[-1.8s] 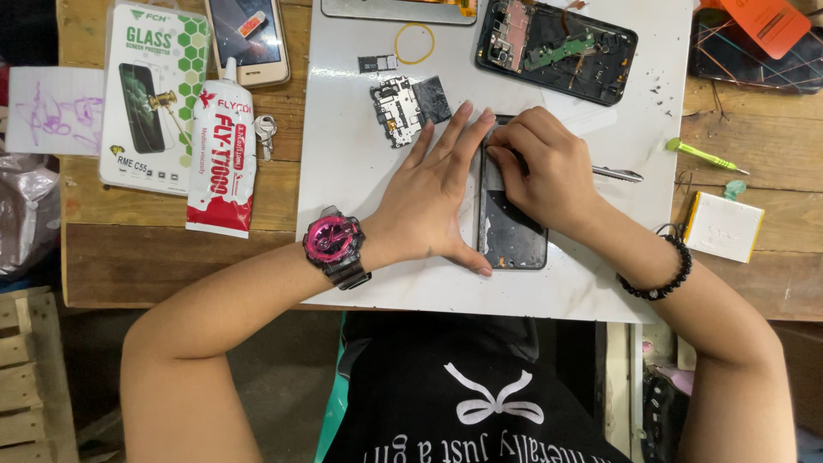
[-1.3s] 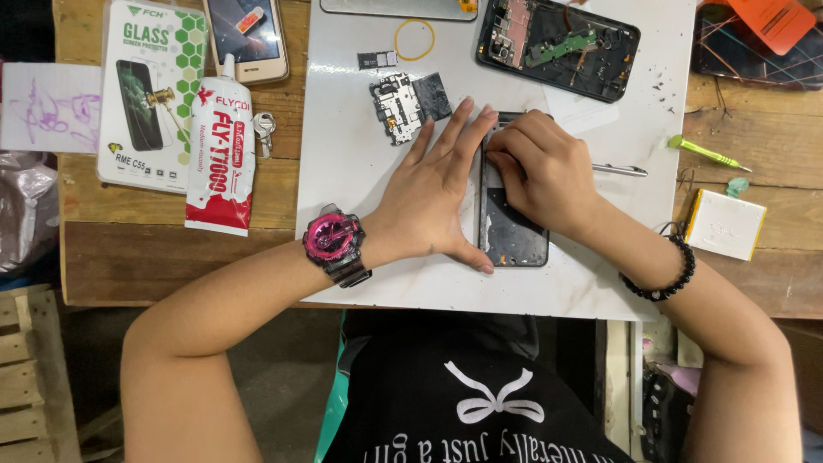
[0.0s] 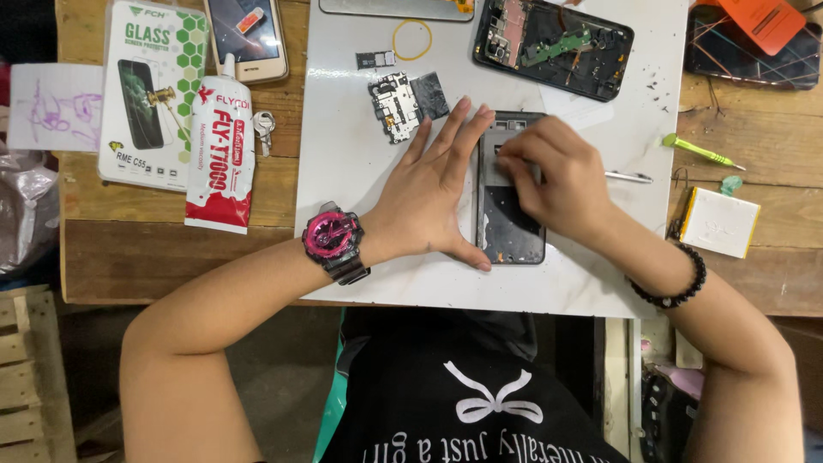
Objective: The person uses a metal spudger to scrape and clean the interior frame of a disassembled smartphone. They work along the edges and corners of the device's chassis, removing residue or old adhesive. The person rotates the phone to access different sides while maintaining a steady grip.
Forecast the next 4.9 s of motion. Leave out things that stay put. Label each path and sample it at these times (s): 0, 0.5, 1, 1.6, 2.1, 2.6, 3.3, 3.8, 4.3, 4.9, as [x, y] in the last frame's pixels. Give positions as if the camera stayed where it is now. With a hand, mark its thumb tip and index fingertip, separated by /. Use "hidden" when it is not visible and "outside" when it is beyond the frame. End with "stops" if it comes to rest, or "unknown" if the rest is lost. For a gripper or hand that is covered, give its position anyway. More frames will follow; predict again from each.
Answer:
metal spudger: [615, 176] [607, 155] [606, 175] [599, 217] [607, 152] [605, 154] [602, 186] [598, 217] [600, 218] [604, 168]
right hand: [507, 161]/[508, 154] [497, 146]/[497, 137] [497, 170]/[494, 162] [490, 221]/[486, 214] [497, 144]/[496, 133] [499, 144]/[494, 131] [495, 183]/[490, 174] [491, 212]/[486, 204] [493, 224]/[491, 217] [497, 160]/[497, 150]

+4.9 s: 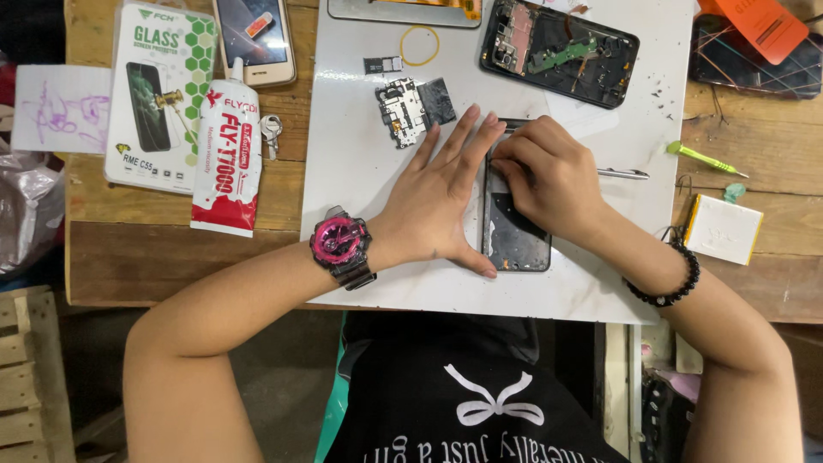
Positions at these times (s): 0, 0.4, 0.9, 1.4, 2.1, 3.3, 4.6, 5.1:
gray and black phone chassis frame: [518, 195] [520, 196] [514, 194] [515, 191] [529, 164] stops
metal spudger: [610, 172] [610, 182] [603, 222] [592, 239] [631, 208] [628, 206] [630, 213] [632, 221]
left hand: [491, 280]/[494, 123] [491, 279]/[495, 123] [492, 279]/[486, 118] [487, 268]/[490, 121] [492, 241]/[493, 118] [492, 242]/[487, 112] [494, 242]/[484, 108] [495, 239]/[483, 105]
right hand: [501, 163]/[502, 153] [501, 172]/[500, 166] [495, 215]/[492, 209] [491, 243]/[485, 241] [514, 170]/[511, 156] [510, 174]/[510, 162] [513, 167]/[516, 157] [519, 157]/[519, 148]

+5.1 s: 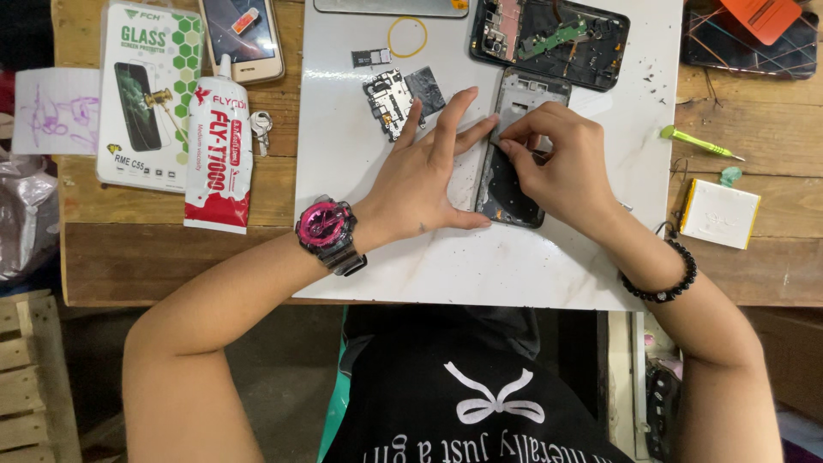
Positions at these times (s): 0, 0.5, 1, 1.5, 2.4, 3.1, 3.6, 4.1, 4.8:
metal spudger: [624, 207] [625, 207] [625, 200] [625, 160] stops
right hand: [509, 145]/[509, 136] [510, 146]/[511, 137] [508, 143]/[512, 136] [507, 135]/[510, 123] stops

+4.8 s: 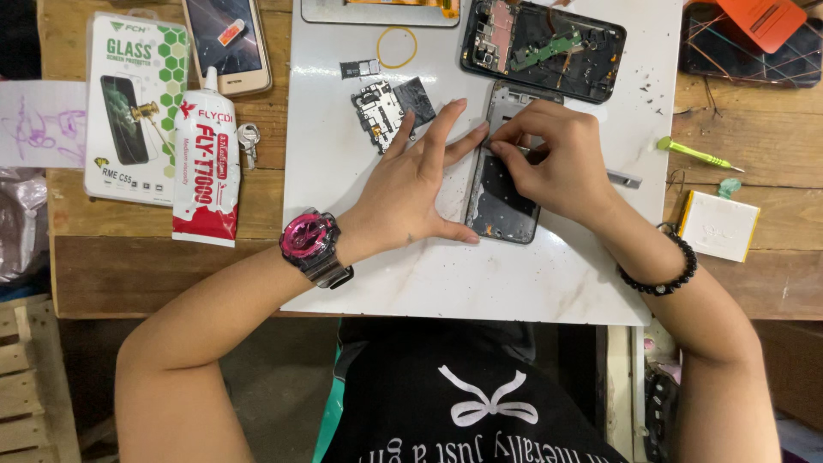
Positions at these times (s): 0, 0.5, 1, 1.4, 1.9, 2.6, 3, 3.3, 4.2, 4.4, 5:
right hand: [498, 145]/[501, 136] [500, 145]/[501, 136] [496, 150]/[499, 141] [496, 150]/[500, 140] [495, 152]/[498, 143] [495, 161]/[496, 152] [502, 154]/[500, 146] [497, 161]/[498, 150] [496, 161]/[497, 152] [495, 163]/[497, 154] [493, 169]/[493, 150]

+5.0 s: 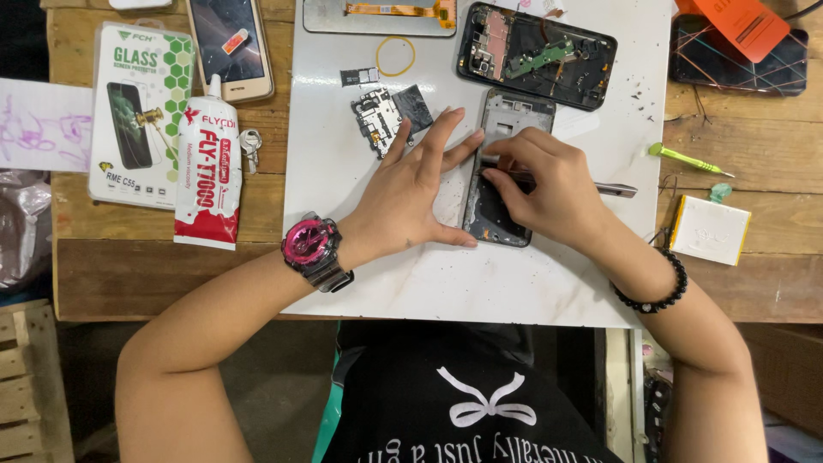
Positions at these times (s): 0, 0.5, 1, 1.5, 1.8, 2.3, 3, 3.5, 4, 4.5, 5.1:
gray and black phone chassis frame: [509, 167] [511, 167] [509, 163] [509, 164] [508, 164] [505, 163] [506, 161] [506, 161] [504, 163] [514, 163] [526, 207]
metal spudger: [607, 189] [603, 185] [602, 191] [607, 176] [601, 175] [597, 181] [598, 175] [595, 177] [598, 184] [590, 178] [580, 171]
left hand: [474, 251]/[459, 112] [476, 250]/[470, 121] [481, 248]/[467, 115] [480, 249]/[464, 114] [478, 249]/[464, 117] [480, 252]/[465, 116] [480, 249]/[464, 117] [480, 249]/[468, 119] [480, 254]/[480, 133] [483, 210]/[485, 162] [480, 218]/[479, 205]
right hand: [490, 174]/[490, 155] [491, 172]/[493, 162] [487, 174]/[487, 166] [496, 159]/[500, 153] [489, 164]/[491, 156] [487, 170]/[485, 164] [486, 168]/[486, 162] [484, 181]/[482, 173] [485, 220]/[489, 191] [541, 216]/[542, 206] [585, 207]/[591, 192]

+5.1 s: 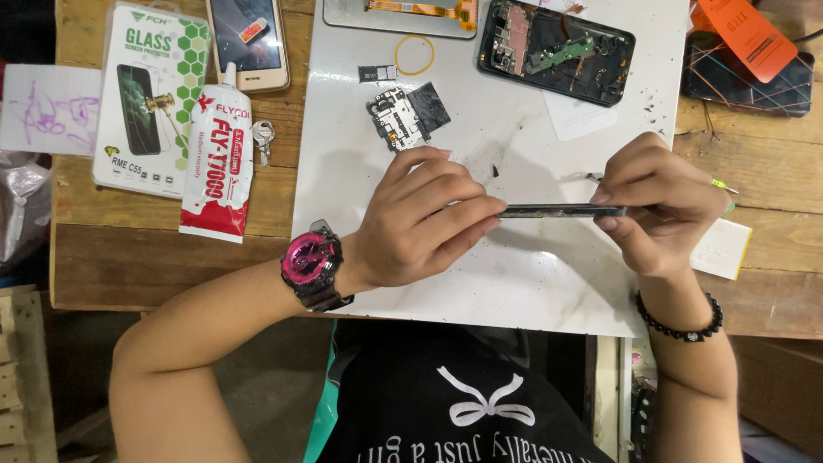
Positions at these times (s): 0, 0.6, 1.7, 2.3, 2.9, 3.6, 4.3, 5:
gray and black phone chassis frame: [540, 211] [486, 176] [498, 191] [501, 192] [500, 189] stops
metal spudger: [594, 177] [579, 222] [629, 222] [606, 222] [607, 236] [605, 236] [604, 234] [598, 223]
left hand: [495, 220]/[495, 207] [470, 188]/[477, 188] [473, 279]/[500, 143] [474, 274]/[497, 143] [473, 274]/[492, 139] [473, 270]/[492, 138] stops
right hand: [599, 213]/[603, 199] [550, 232]/[542, 216] [514, 210]/[504, 200] [489, 219]/[484, 206] [490, 219]/[483, 206] [487, 221]/[480, 210] stops

